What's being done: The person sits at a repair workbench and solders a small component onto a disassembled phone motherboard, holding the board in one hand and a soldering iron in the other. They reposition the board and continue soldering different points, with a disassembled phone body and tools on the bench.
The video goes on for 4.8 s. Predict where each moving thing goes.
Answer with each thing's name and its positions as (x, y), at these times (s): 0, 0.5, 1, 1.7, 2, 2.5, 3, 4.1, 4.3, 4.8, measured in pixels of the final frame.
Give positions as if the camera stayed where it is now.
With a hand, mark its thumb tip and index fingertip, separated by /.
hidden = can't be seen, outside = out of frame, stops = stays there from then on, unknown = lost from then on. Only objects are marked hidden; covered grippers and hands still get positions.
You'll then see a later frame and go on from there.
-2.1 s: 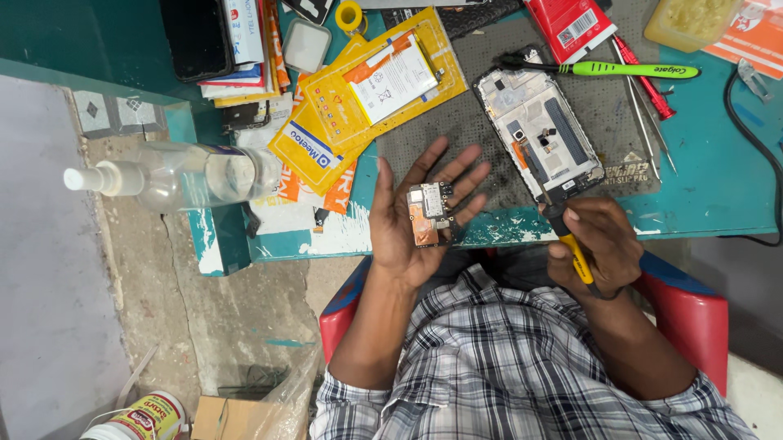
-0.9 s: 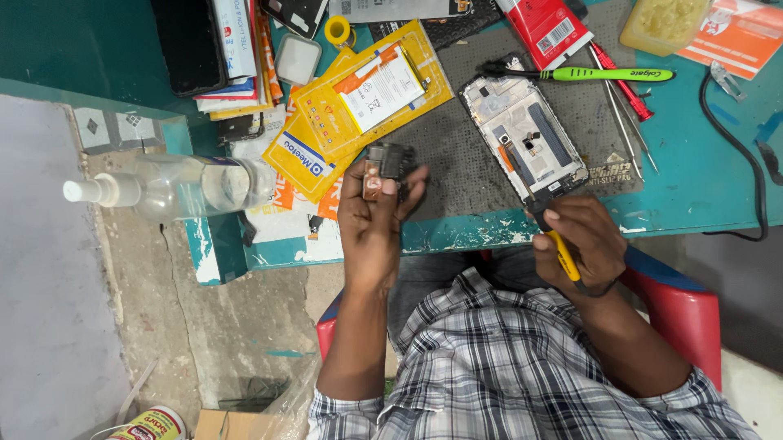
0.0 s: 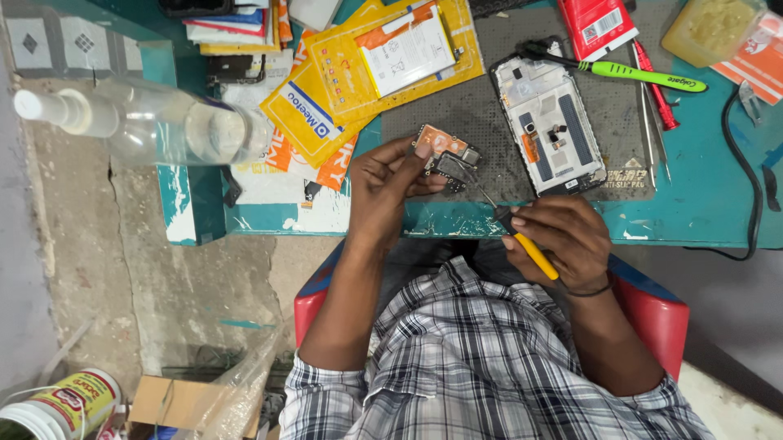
phone motherboard with copper foil: (448, 156) (457, 167) stops
left hand: (425, 150)/(433, 139) (423, 153)/(440, 152) stops

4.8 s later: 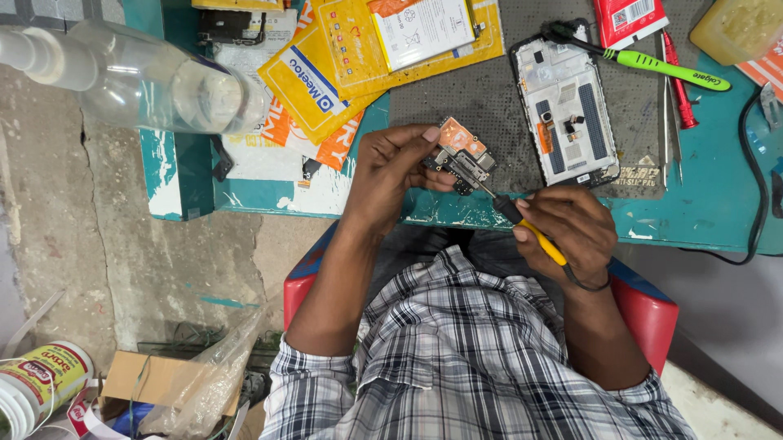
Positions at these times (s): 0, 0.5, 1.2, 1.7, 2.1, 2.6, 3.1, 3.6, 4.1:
phone motherboard with copper foil: (462, 155) (459, 157) (456, 156) (459, 150) (461, 154) (431, 121) (428, 123) (442, 130) (444, 132)
yellow-handled soldering iron: (524, 222) (525, 220) (523, 220) (524, 225) (521, 221) (567, 224) (568, 219) (527, 212) (517, 211)
left hand: (430, 135)/(447, 137) (430, 135)/(446, 138) (426, 135)/(442, 138) (427, 131)/(441, 136) (432, 134)/(448, 137) (397, 107)/(418, 111) (440, 138)/(426, 106) (419, 124)/(436, 109) (417, 125)/(440, 114)
right hand: (510, 221)/(522, 206) (511, 220)/(525, 207) (510, 221)/(523, 206) (509, 224)/(522, 210) (506, 222)/(520, 206) (554, 230)/(563, 202) (559, 223)/(567, 197) (511, 217)/(528, 193) (502, 218)/(518, 192)

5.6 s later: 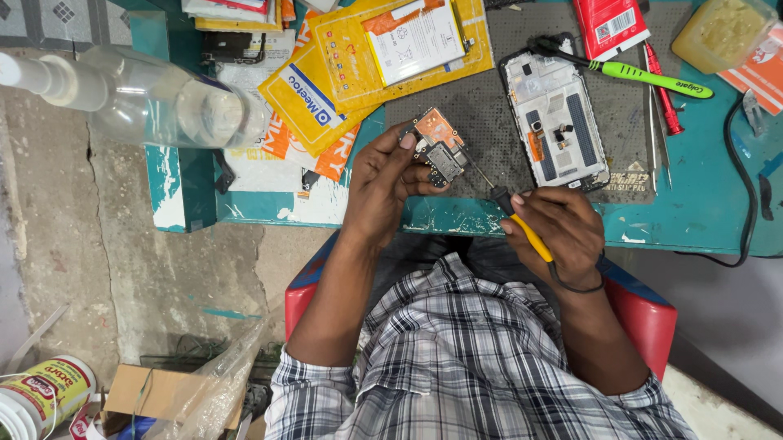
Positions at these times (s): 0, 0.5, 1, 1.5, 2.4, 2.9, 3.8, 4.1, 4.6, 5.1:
phone motherboard with copper foil: (436, 145) (435, 146) (434, 146) (436, 146) (436, 146) (436, 147) (423, 138) (430, 143) (449, 137) (470, 170)
yellow-handled soldering iron: (515, 216) (515, 217) (513, 217) (507, 223) (510, 222) (513, 220) (560, 221) (558, 221) (541, 219) (522, 221)
left hand: (409, 139)/(431, 127) (409, 140)/(431, 126) (408, 140)/(430, 126) (408, 138)/(429, 123) (408, 141)/(429, 124) (407, 140)/(428, 125) (448, 161)/(426, 115) (450, 170)/(428, 124) (445, 160)/(445, 137) (460, 180)/(462, 155)
right hand: (501, 218)/(514, 198) (500, 220)/(515, 199) (499, 221)/(514, 199) (492, 230)/(507, 208) (496, 225)/(509, 205) (498, 223)/(513, 201) (545, 226)/(563, 199) (542, 226)/(561, 200) (522, 220)/(542, 201) (503, 223)/(523, 203)

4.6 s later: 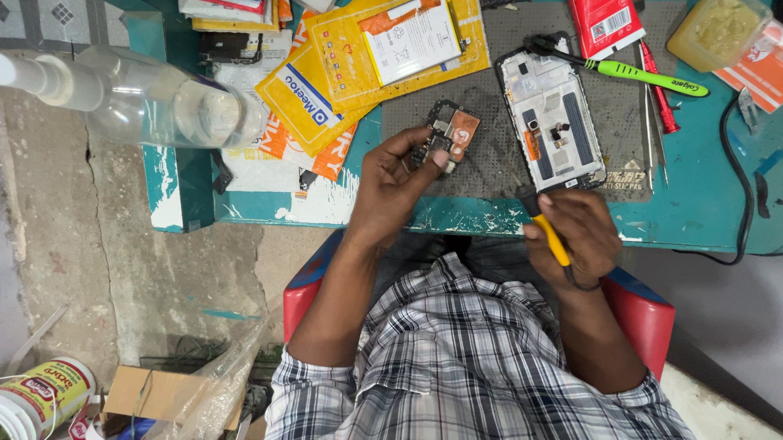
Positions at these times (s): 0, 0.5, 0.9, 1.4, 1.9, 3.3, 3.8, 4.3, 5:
phone motherboard with copper foil: (447, 136) (468, 168) (472, 170) (470, 166) (470, 166) (455, 159) (445, 146) stops
yellow-handled soldering iron: (540, 218) (520, 219) (517, 221) (517, 217) (517, 218) (551, 233) (515, 222) (512, 219) (511, 217)
left hand: (444, 159)/(443, 136) (458, 178)/(460, 154) (463, 185)/(442, 113) (463, 179)/(433, 102) (463, 175)/(428, 98) (445, 165)/(439, 146) (451, 169)/(436, 120) (455, 174)/(444, 122) (451, 176)/(441, 123)
right hand: (521, 218)/(540, 199) (501, 221)/(521, 202) (500, 224)/(516, 204) (503, 216)/(515, 200) (504, 217)/(517, 199) (537, 234)/(554, 218) (500, 222)/(517, 208) (494, 223)/(506, 208) (497, 218)/(507, 206)

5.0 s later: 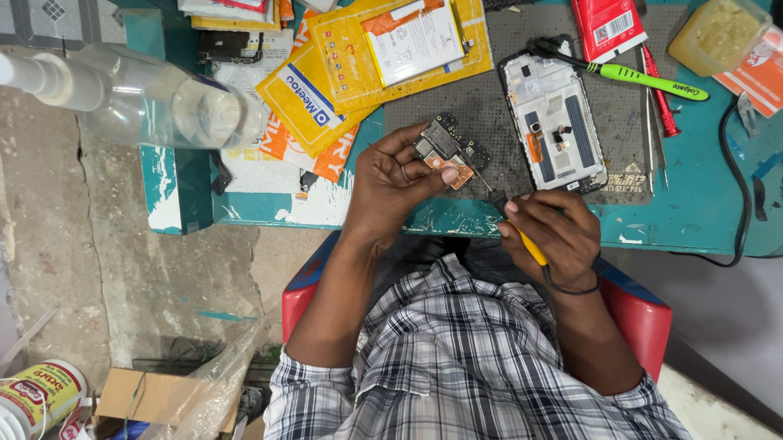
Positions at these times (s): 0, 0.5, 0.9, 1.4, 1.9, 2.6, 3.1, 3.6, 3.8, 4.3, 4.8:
phone motherboard with copper foil: (450, 150) (448, 150) (448, 151) (448, 152) (447, 151) (447, 152) (446, 152) (433, 158) (433, 157) (436, 149) (469, 132)
yellow-handled soldering iron: (511, 219) (513, 216) (512, 218) (509, 219) (506, 219) (513, 218) (509, 220) (570, 227) (567, 225) (558, 224) (538, 225)
left hand: (452, 178)/(441, 125) (451, 177)/(437, 126) (450, 178)/(437, 126) (450, 177)/(438, 128) (450, 178)/(439, 126) (450, 177)/(436, 129) (447, 177)/(435, 128) (448, 159)/(427, 122) (444, 161)/(424, 121) (416, 138)/(421, 122) (442, 153)/(432, 145)
right hand: (497, 219)/(507, 208) (501, 217)/(513, 200) (500, 219)/(512, 202) (493, 224)/(503, 210) (492, 223)/(496, 215) (501, 218)/(513, 200) (498, 222)/(509, 206) (562, 236)/(576, 203) (558, 232)/(573, 202) (544, 230)/(562, 205) (517, 226)/(538, 206)

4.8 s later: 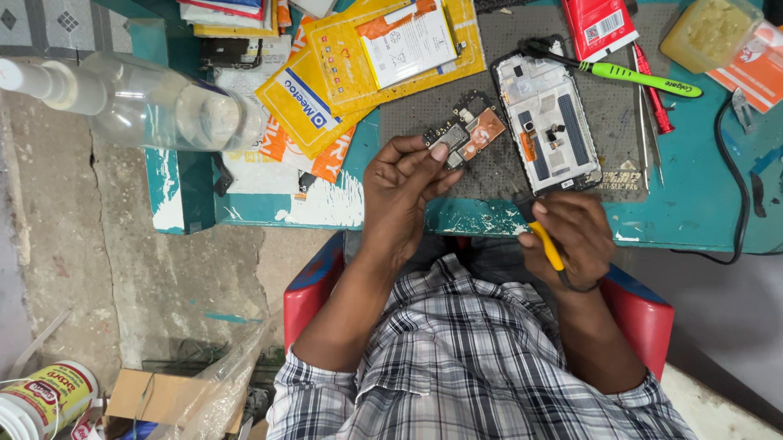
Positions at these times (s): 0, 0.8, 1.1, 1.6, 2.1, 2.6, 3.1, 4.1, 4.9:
phone motherboard with copper foil: (466, 132) (463, 131) (468, 137) (472, 140) (475, 145) (475, 147) (473, 145) (473, 145) (482, 151)
yellow-handled soldering iron: (536, 224) (510, 221) (518, 222) (540, 214) (530, 217) (553, 217) (550, 218) (550, 218) (532, 221)
left hand: (439, 153)/(430, 145) (436, 157)/(429, 147) (436, 158)/(429, 148) (440, 161)/(432, 151) (445, 165)/(436, 153) (444, 163)/(437, 153) (442, 163)/(437, 149) (442, 162)/(436, 148) (454, 167)/(446, 157)
right hand: (515, 225)/(535, 204) (497, 220)/(504, 210) (504, 222)/(516, 206) (525, 218)/(542, 196) (517, 219)/(535, 200) (542, 221)/(556, 199) (536, 210)/(547, 201) (537, 212)/(548, 202) (520, 215)/(530, 203)

